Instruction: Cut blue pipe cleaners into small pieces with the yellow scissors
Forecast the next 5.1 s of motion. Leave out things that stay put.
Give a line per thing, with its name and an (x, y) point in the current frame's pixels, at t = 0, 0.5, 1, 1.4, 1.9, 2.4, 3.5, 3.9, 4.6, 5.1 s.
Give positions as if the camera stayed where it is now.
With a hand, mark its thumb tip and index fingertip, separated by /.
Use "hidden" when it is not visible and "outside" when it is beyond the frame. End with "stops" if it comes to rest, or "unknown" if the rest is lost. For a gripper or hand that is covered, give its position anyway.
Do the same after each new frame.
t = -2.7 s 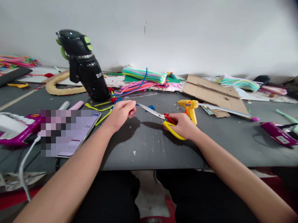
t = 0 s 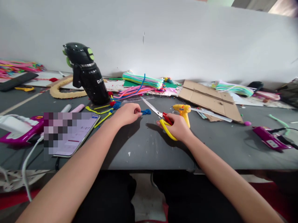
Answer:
short blue pipe cleaner piece: (143, 113) (142, 112) (137, 106) (137, 105) (137, 104) (132, 104) (137, 106) stops
left hand: (141, 114)/(139, 114) (139, 112)/(138, 114) (138, 108)/(135, 105) (136, 103)/(136, 105) (136, 102)/(134, 104) (132, 103)/(130, 106) (135, 105)/(134, 108) stops
right hand: (158, 123)/(170, 125) (157, 124)/(170, 125) (157, 124)/(169, 126) (157, 125)/(169, 127) (161, 127)/(165, 125) stops

